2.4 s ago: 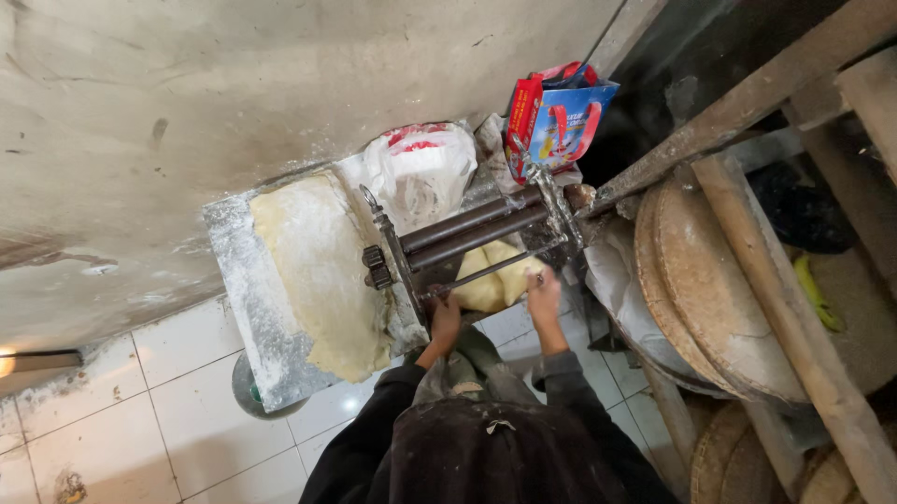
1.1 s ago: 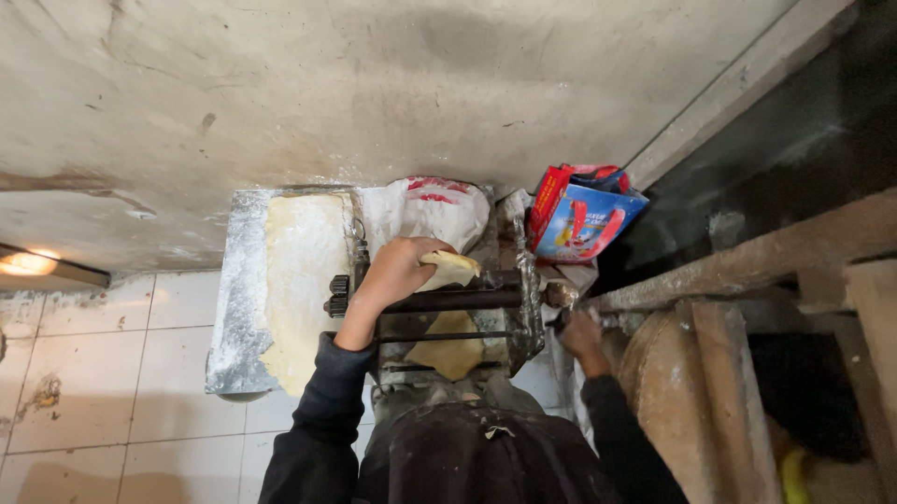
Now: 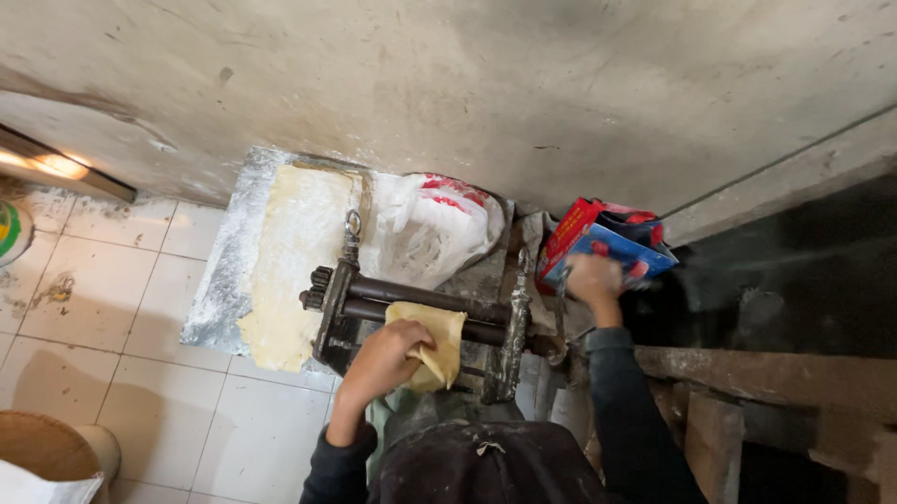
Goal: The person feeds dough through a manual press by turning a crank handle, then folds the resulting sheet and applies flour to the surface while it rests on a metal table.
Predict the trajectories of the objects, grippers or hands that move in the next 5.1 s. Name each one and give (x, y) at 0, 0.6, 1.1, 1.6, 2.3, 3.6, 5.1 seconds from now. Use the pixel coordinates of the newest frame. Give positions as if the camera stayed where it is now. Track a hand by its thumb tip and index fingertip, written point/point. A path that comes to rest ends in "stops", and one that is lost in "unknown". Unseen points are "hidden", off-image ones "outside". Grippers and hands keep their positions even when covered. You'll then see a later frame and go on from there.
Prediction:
yellow dough piece (sheeted): (426, 340) (423, 341) (425, 341) (423, 343) (426, 339) (425, 339) (409, 367)
metal crank handle: (594, 274) (573, 295) (572, 296) (577, 310) (565, 331) (560, 351) (564, 357)
left hand: (421, 354)/(429, 345) (425, 380)/(426, 362) (427, 380)/(431, 365) (436, 383)/(447, 365) (430, 385)/(441, 369) (426, 355)/(431, 340) (384, 368)/(427, 375)
right hand: (572, 270)/(569, 272) (551, 293)/(547, 291) (556, 299)/(546, 293) (556, 293)/(553, 298) (537, 322)/(538, 318) (532, 360)/(540, 359) (533, 338)/(536, 337)

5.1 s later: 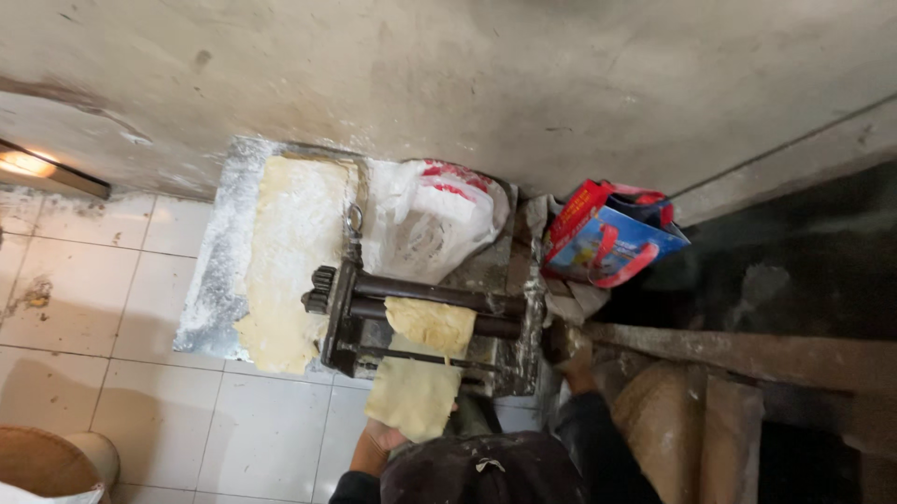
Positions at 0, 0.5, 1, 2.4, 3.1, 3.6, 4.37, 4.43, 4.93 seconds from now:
yellow dough piece (sheeted): (419, 371) (417, 382) (413, 381) (420, 378) (430, 361) (447, 363) (445, 378) (438, 395) (199, 411)
metal crank handle: (575, 353) (668, 290) (584, 413) (675, 388) (586, 405) (644, 270) (569, 289) stops
left hand: (393, 374)/(438, 378) (383, 396)/(424, 392) (371, 406)/(404, 396) (371, 410)/(377, 401) (408, 290)/(410, 285) (441, 337)/(436, 314) (439, 417)/(448, 399) (421, 426)/(431, 408) (188, 382)/(202, 360)
right hand: (542, 334)/(545, 333) (627, 275)/(629, 278) (540, 402)/(567, 399) (651, 351)/(649, 376) (550, 412)/(571, 418) (612, 259)/(613, 263) (473, 406)/(479, 372) (460, 409)/(463, 378) (235, 414)/(240, 391)

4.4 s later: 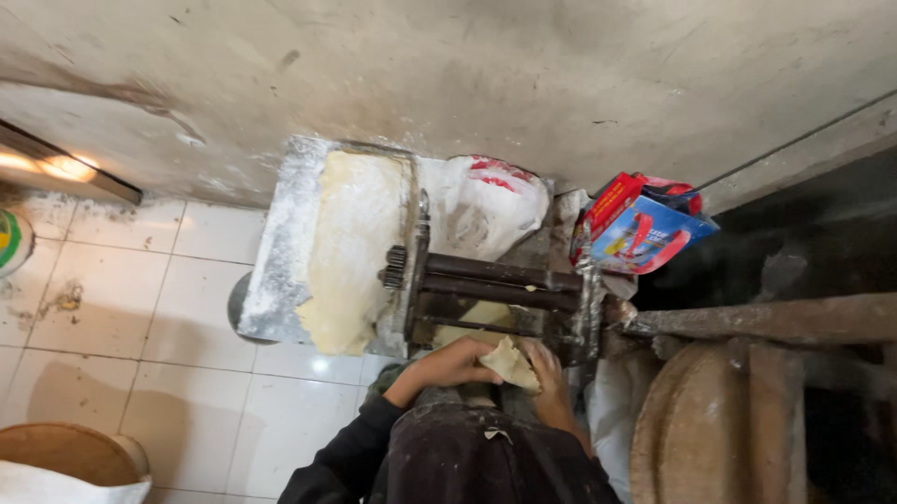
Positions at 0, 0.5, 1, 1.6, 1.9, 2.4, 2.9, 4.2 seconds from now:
yellow dough piece (sheeted): (502, 356) (343, 337) (192, 171) (326, 279) (342, 265) (346, 256) (351, 249) (273, 245)
left hand: (496, 377)/(502, 363) (340, 309)/(350, 290) unknown
right hand: (518, 372)/(520, 343) (374, 339)/(374, 322) (244, 128)/(249, 105) (312, 357)/(318, 338) (326, 292)/(335, 285) (390, 207)/(410, 201) (300, 277)/(322, 249) (347, 346)/(337, 328)

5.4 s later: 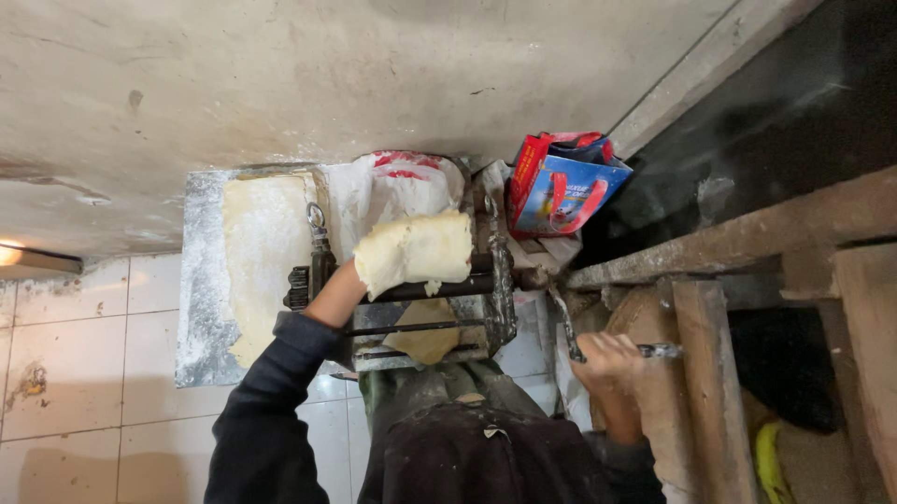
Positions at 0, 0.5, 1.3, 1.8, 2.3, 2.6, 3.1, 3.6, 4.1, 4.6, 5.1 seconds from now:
yellow dough piece (sheeted): (413, 252) (415, 334) (421, 317) (422, 316) (431, 326) (432, 330) (429, 320) (428, 326) (426, 340) (425, 345) (422, 351)
metal crank handle: (617, 351) (595, 206) (547, 241) (555, 296) (636, 295) (548, 236) (634, 301) (564, 329) (605, 206) (594, 366) (572, 206)
left hand: (432, 233)/(449, 229) (422, 375)/(425, 353) (391, 336)/(397, 322) (400, 339)/(403, 326) (410, 339)/(405, 326) (418, 340)/(412, 328) (401, 326)/(420, 314) (406, 353)/(431, 339) (410, 386)/(428, 372) (412, 398)/(427, 384) (409, 415)/(421, 404)
right hand: (568, 345)/(584, 348) (562, 204)/(561, 210) (521, 239)/(525, 242) (531, 292)/(534, 299) (596, 268)/(599, 286) (530, 231)/(530, 234) (588, 279)/(593, 295) (535, 326)/(543, 328) (571, 209)/(572, 212) (558, 356)/(572, 358) (545, 208)/(545, 206)

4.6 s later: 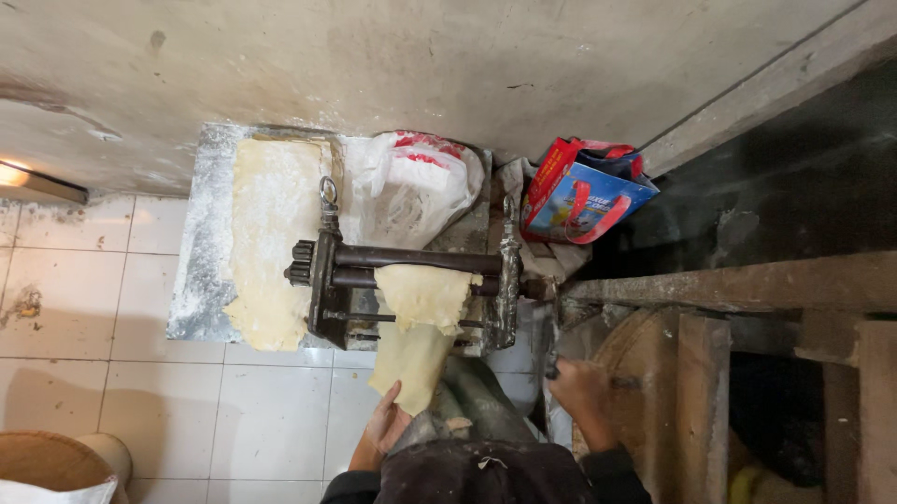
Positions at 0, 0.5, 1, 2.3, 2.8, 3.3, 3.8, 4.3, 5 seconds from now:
yellow dough piece (sheeted): (418, 333) (413, 339) (418, 336) (405, 357) (398, 358) (309, 400) (208, 313) (281, 233) (272, 245)
metal crank handle: (583, 379) (586, 215) (594, 384) (631, 227) (590, 316) (539, 237) stops
left hand: (397, 385)/(414, 373) (392, 400)/(405, 390) (394, 394)/(413, 387) (370, 406)/(374, 394) (340, 396)/(356, 381) (281, 424)/(292, 391) (119, 294)/(140, 311) (226, 304)/(215, 301) (232, 334)/(236, 333)
right hand: (549, 365)/(562, 368) (559, 214)/(560, 212) (559, 370)/(570, 368) (593, 222)/(594, 220) (558, 313)/(567, 301) (308, 468)/(324, 440) (220, 279)/(214, 265) (306, 167)/(311, 163) (295, 155)/(305, 160)

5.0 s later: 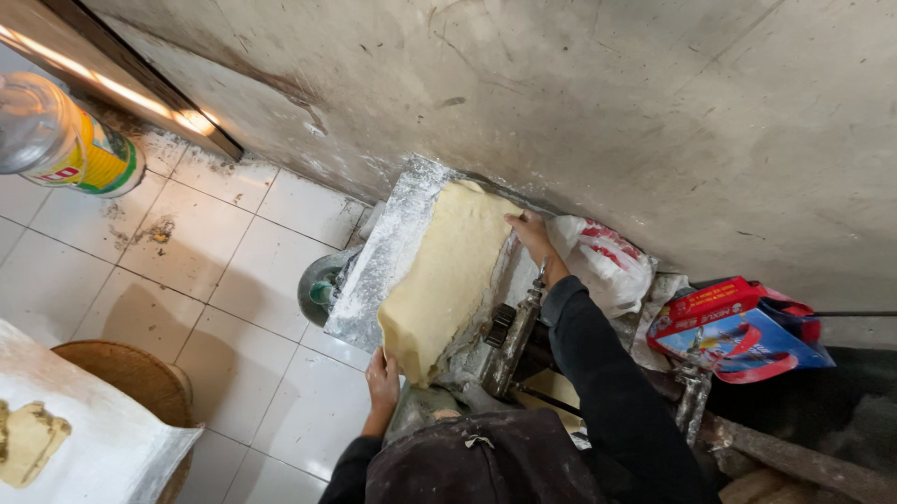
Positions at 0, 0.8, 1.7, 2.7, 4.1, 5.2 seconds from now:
small flat yellow dough piece: (555, 396) (555, 396) (555, 396) (555, 396) (555, 396) outside
left hand: (394, 350)/(393, 348) (408, 352)/(419, 353) (416, 340)/(416, 330) (403, 353)/(418, 351) (379, 359)/(392, 359) (519, 495)/(527, 476)
right hand: (505, 211)/(508, 216) (565, 297)/(564, 292) (567, 243)/(568, 234) (454, 238)/(482, 227) (438, 432)/(440, 416) outside/(554, 487)

